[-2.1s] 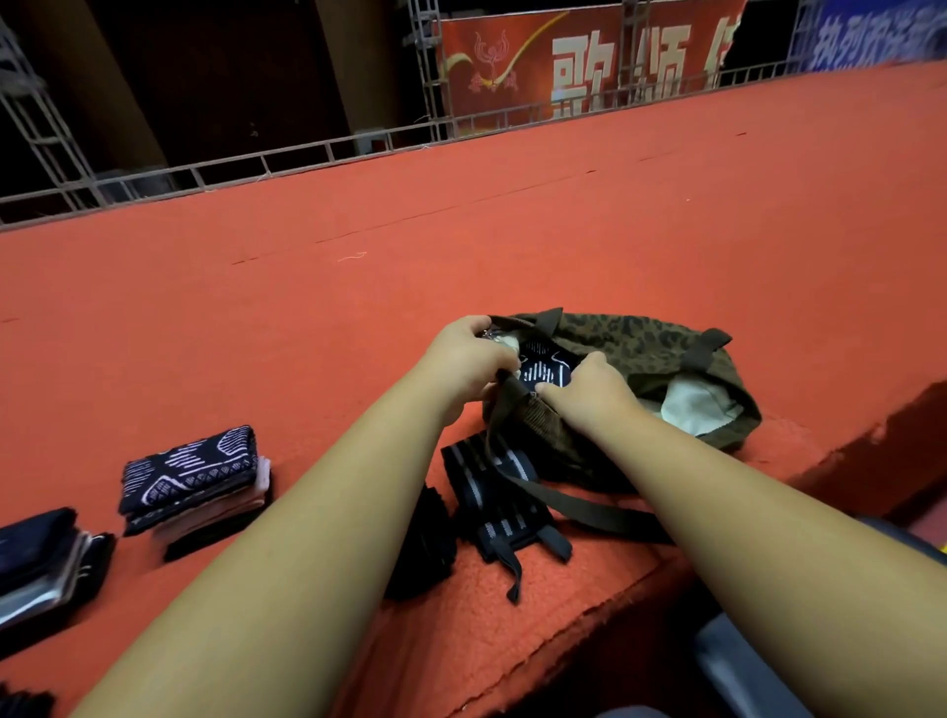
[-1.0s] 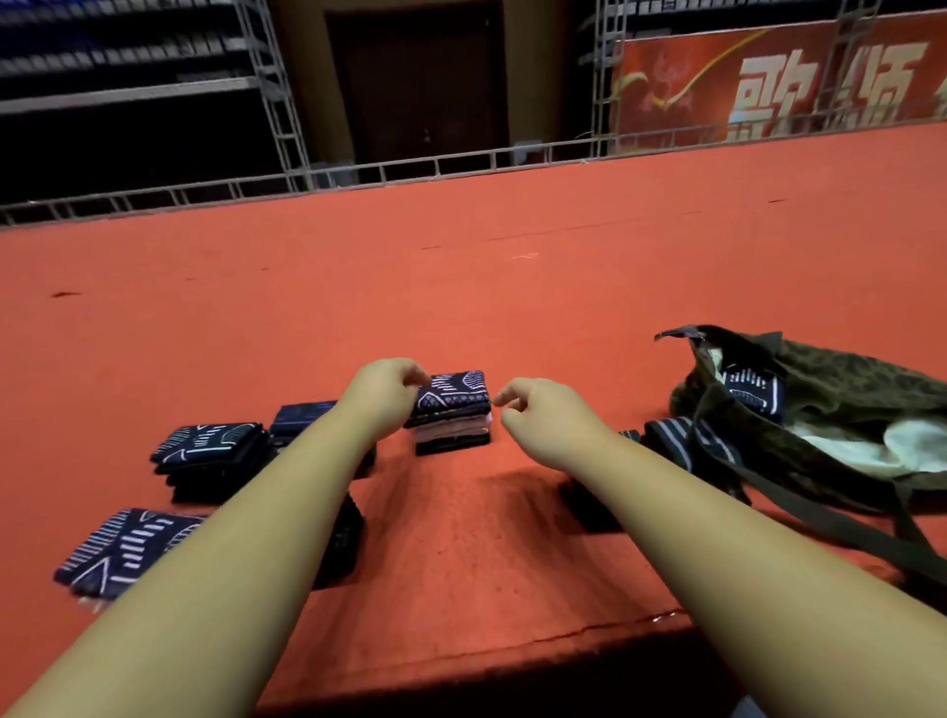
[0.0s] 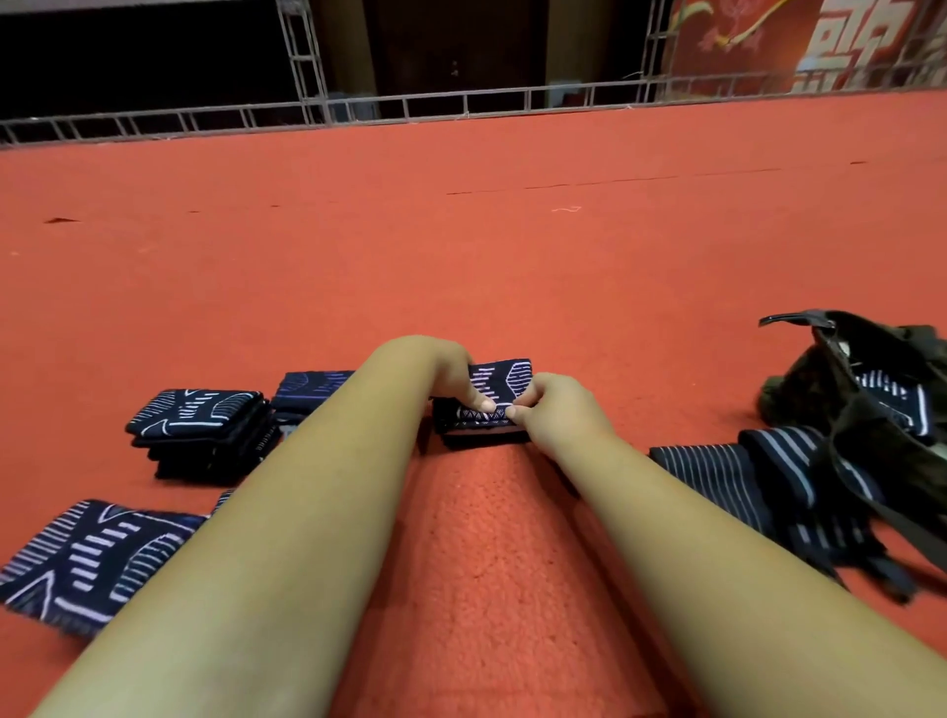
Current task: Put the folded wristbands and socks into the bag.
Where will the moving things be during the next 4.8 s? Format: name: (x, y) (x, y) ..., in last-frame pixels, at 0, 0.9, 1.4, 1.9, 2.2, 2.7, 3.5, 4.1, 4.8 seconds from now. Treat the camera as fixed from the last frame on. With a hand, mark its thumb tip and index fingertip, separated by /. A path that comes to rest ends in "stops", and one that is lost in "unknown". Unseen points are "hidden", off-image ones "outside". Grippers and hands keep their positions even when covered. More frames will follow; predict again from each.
olive camouflage tote bag: (873, 415) (873, 415) (873, 415) (873, 415) (873, 415) (922, 439) outside outside outside
purple patterned stack with pink layer: (488, 400) (545, 348) (755, 341) outside outside outside outside outside outside
left hand: (492, 416)/(467, 397) (548, 339)/(551, 349) (754, 324)/(718, 322) outside outside outside (883, 395)/outside outside/(933, 420) (685, 417)/(690, 441)
right hand: (510, 412)/(529, 414) (560, 318)/(549, 351) (804, 293)/(738, 332) outside outside outside outside outside (866, 478)/(804, 488)

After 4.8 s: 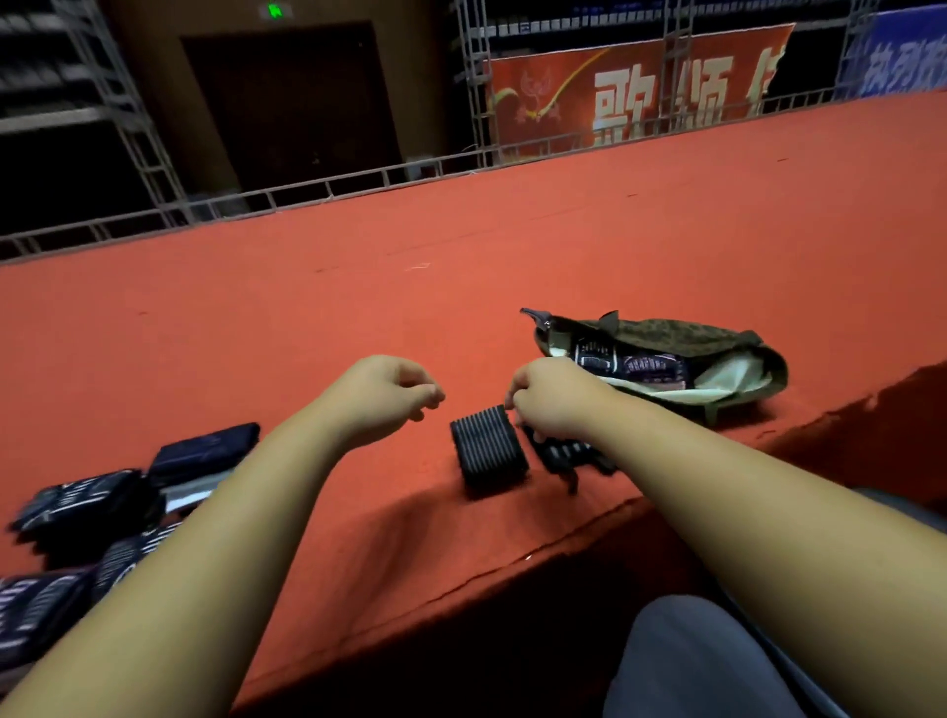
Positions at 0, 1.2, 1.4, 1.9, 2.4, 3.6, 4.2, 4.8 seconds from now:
black patterned folded stack: hidden (175, 592) (180, 593) (219, 536) (398, 427) (737, 323) (716, 353) (734, 351)
left hand: (431, 390)/(439, 404) (210, 580)/(220, 544) (214, 582)/(221, 540) (261, 509)/(246, 487) (395, 402)/(402, 386) (651, 355)/(672, 315) (666, 356)/(648, 293) (740, 387)/(709, 355)
right hand: (534, 398)/(514, 415) (307, 562)/(307, 534) (309, 562)/(308, 534) (295, 524)/(315, 499) (412, 425)/(414, 407) (748, 306)/(722, 308) (720, 325)/(712, 345) (758, 376)/(767, 392)

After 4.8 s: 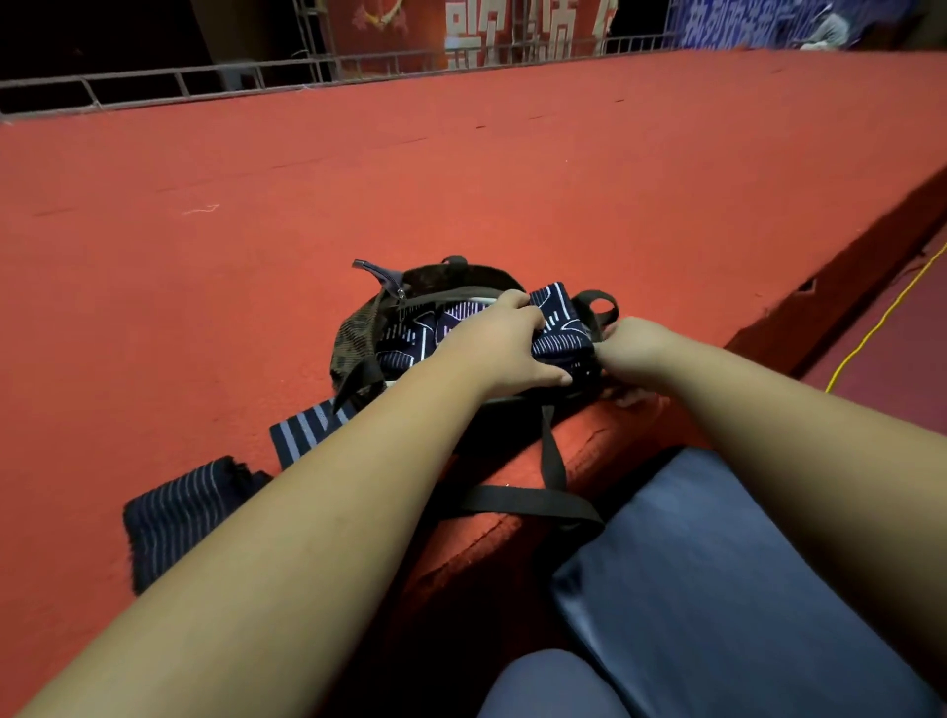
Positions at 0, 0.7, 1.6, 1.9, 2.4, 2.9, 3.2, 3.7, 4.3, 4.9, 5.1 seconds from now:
olive camouflage tote bag: (466, 355) (478, 354) (485, 362) (474, 355) (442, 357) stops
black patterned folded stack: (559, 333) (557, 322) (539, 330) stops
left hand: (566, 381)/(534, 336) (549, 364)/(540, 338) (466, 348)/(449, 355) (358, 361)/(358, 372) (94, 477)/(113, 483) unknown
right hand: (588, 358)/(597, 377) (627, 305)/(613, 319) (579, 264)/(565, 253) (476, 362)/(459, 370) (238, 456)/(219, 463) outside outside outside outside outside outside

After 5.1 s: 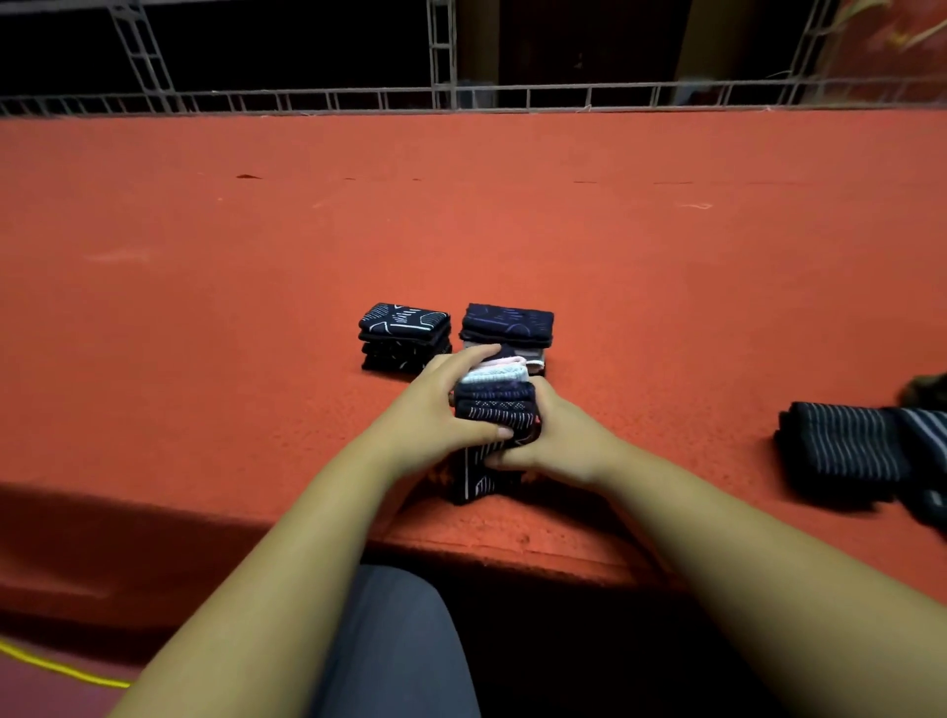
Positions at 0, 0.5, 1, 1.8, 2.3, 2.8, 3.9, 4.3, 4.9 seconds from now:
olive camouflage tote bag: (928, 394) (928, 394) (928, 394) outside outside outside outside outside outside
purple patterned stack with white layer: (494, 422) (591, 383) (913, 392) outside outside outside outside outside outside
left hand: (503, 435)/(498, 348) (588, 368)/(580, 334) outside/(909, 313) outside outside outside outside outside (533, 324)/(558, 326)
right hand: (493, 464)/(503, 387) (601, 416)/(602, 350) outside/(937, 339) outside outside outside outside outside (670, 367)/(660, 373)

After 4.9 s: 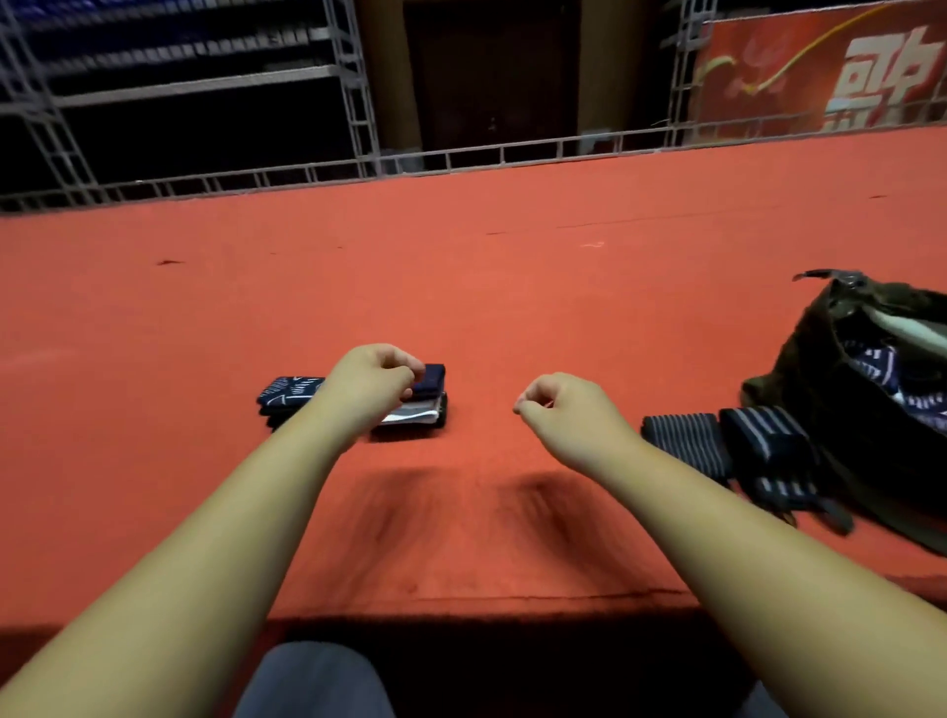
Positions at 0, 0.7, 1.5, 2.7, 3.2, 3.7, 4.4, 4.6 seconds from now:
olive camouflage tote bag: (866, 403) (866, 403) (866, 403) (866, 403) (866, 403) (866, 403) (866, 403) (927, 438)
navy and grey folded stack: (416, 400) (416, 400) (417, 417) (524, 470) (522, 475) (672, 380) outside outside
left hand: (401, 382)/(422, 381) (405, 369)/(411, 361) (422, 425)/(410, 409) (520, 493)/(511, 439) (508, 512)/(514, 448) (654, 416)/(656, 367) (935, 309)/(935, 324) (901, 320)/(906, 337)
right hand: (525, 404)/(520, 410) (494, 464)/(498, 472) (496, 458)/(501, 469) (543, 514)/(529, 434) (530, 483)/(547, 448) (677, 392)/(683, 353) outside outside

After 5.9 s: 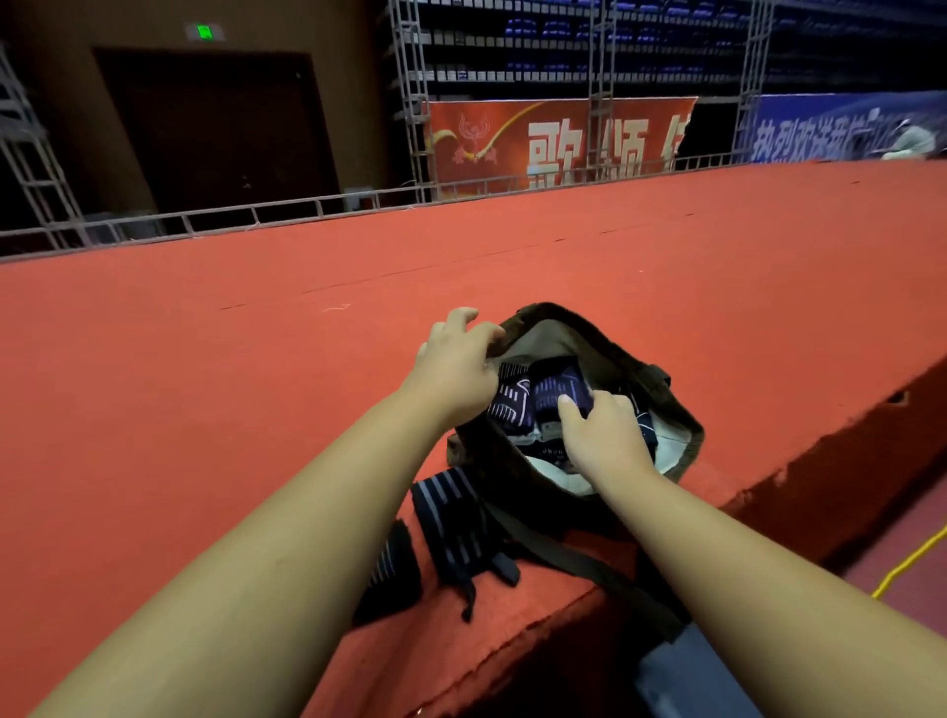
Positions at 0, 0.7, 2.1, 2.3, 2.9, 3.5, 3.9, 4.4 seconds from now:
black stack with white line pattern: outside outside outside outside outside outside (329, 463) (638, 371)
left hand: (486, 364)/(500, 332) (221, 550)/(241, 543) outside outside outside outside (306, 436)/(329, 438) (577, 335)/(577, 378)
right hand: (564, 398)/(580, 404) (366, 461)/(360, 470) outside outside outside outside (326, 453)/(339, 460) (650, 368)/(649, 368)

